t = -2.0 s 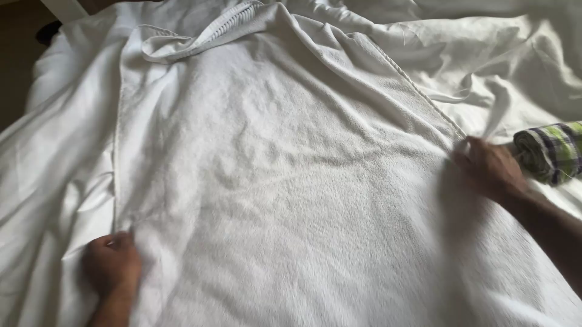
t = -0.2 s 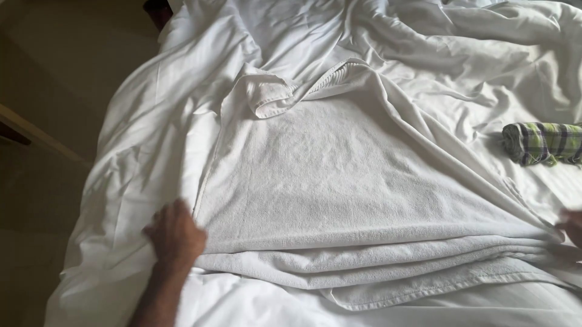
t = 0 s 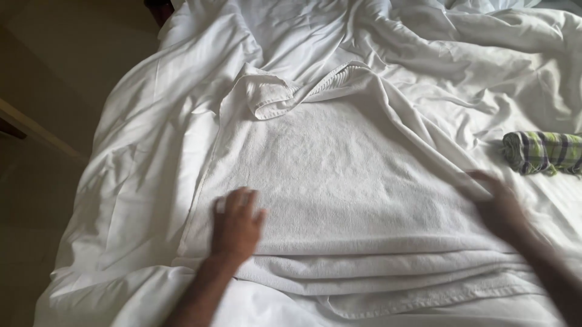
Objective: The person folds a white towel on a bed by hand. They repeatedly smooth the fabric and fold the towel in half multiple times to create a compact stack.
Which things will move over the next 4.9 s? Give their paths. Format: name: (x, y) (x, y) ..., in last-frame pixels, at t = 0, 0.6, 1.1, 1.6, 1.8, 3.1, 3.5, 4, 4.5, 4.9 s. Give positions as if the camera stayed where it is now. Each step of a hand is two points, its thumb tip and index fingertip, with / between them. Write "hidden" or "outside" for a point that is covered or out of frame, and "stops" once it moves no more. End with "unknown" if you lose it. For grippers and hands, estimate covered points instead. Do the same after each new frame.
white terry towel: (350, 204) (343, 203) (350, 201) (350, 202) (349, 205) (344, 195) (347, 193) (345, 194) (344, 192) (344, 198)
left hand: (263, 212)/(254, 192) (306, 239)/(288, 201) (249, 207)/(226, 188) (223, 227)/(210, 199) (208, 236)/(199, 209) (266, 214)/(255, 188) (254, 206)/(228, 185) (265, 214)/(252, 189) (252, 207)/(231, 185) (269, 229)/(253, 200)
right hand: (474, 202)/(477, 180) (335, 231)/(352, 197) (355, 226)/(377, 197) (384, 225)/(407, 199) (389, 222)/(415, 198) (298, 211)/(306, 184) (297, 209)/(313, 183) (279, 218)/(290, 190) (293, 220)/(311, 192) (284, 245)/(295, 210)

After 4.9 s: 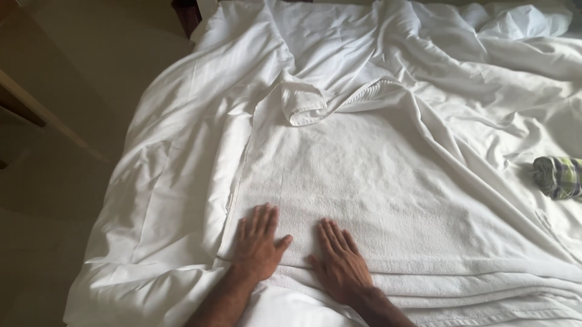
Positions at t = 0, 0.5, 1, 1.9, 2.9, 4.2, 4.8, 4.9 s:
left hand: (294, 239)/(278, 208) (275, 235)/(249, 205) (347, 252)/(340, 226) (324, 246)/(291, 220) (350, 252)/(333, 222) (339, 237)/(318, 212) (362, 232)/(356, 206) (361, 230)/(350, 203)
right hand: (310, 256)/(321, 221) (327, 266)/(344, 233) (340, 266)/(341, 240) (375, 261)/(391, 235) (375, 255)/(390, 226) (377, 241)/(391, 213) (368, 235)/(373, 209) (372, 233)/(381, 206)

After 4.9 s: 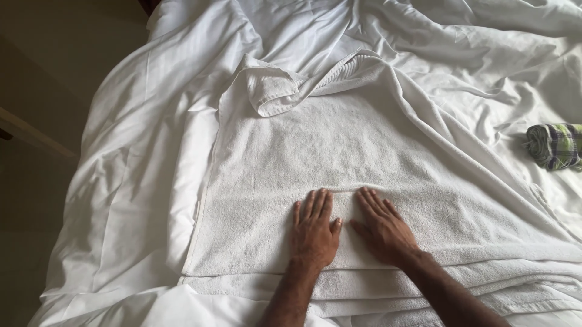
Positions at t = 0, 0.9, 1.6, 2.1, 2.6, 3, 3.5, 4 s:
white terry towel: (347, 205) (347, 199) (348, 198) (348, 198) (344, 201) (345, 199) (345, 187) (341, 168)
left hand: (341, 219)/(329, 192) (359, 236)/(338, 204) (344, 240)/(321, 211) (330, 234)/(298, 209) (380, 235)/(363, 204) (429, 218)/(412, 188) (438, 207)/(418, 180) (468, 229)/(457, 199)
right hand: (354, 221)/(361, 191) (373, 241)/(381, 209) (405, 246)/(429, 219) (444, 244)/(476, 225) (458, 234)/(478, 212) (444, 228)/(446, 192) (492, 180)/(483, 178) (456, 119)/(454, 122)

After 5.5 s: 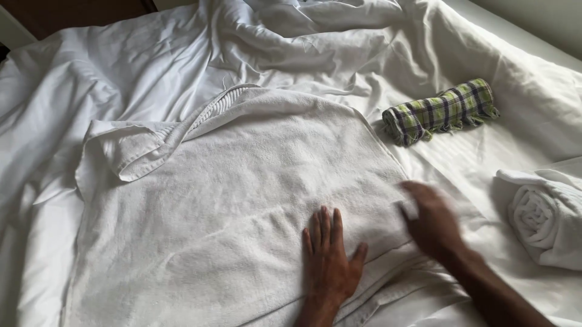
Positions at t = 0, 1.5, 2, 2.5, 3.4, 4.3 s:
white terry towel: (246, 227) (250, 222) (257, 222) (258, 223) (263, 221) (259, 230)
left hand: (364, 241)/(332, 208) (366, 240)/(354, 210) (349, 249)/(325, 220) (303, 252)/(275, 230) (246, 253)/(225, 230) (178, 286)/(147, 267)
right hand: (397, 207)/(399, 189) (364, 237)/(364, 205) (389, 224)/(406, 196) (396, 212)/(422, 190) (343, 218)/(354, 188) (338, 230)/(346, 196)

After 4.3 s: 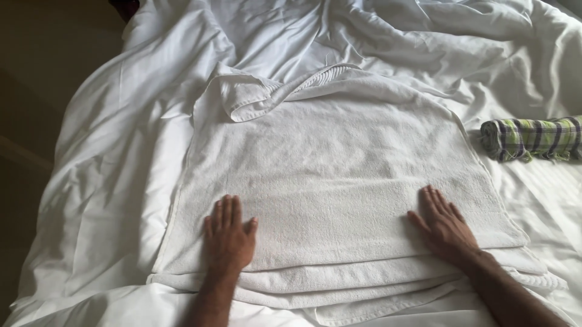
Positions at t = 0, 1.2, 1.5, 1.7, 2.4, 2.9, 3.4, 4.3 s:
left hand: (256, 218)/(233, 195) (233, 229)/(201, 214) (220, 228)/(185, 219) (214, 227)/(178, 217) (258, 222)/(242, 198) (233, 212)/(213, 190) (221, 205)/(195, 188) (222, 195)/(195, 180)
right hand: (410, 214)/(422, 186) (433, 229)/(461, 207) (456, 225)/(485, 212) (467, 226)/(500, 216) (419, 213)/(430, 186) (426, 205)/(441, 182) (423, 202)/(444, 180) (422, 187)/(433, 168)

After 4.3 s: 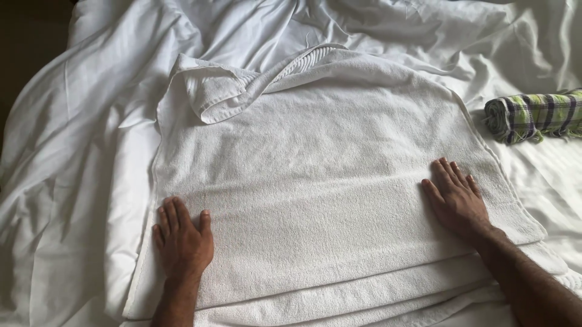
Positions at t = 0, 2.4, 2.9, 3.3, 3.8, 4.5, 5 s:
white terry towel: (323, 196) (347, 214) (344, 221) (339, 225) stops
left hand: (205, 212)/(173, 198) (141, 277)/(133, 278) (161, 264)/(148, 238) (284, 263)/(266, 226) (239, 242)/(211, 219) (185, 238)/(154, 225) (256, 247)/(246, 223)

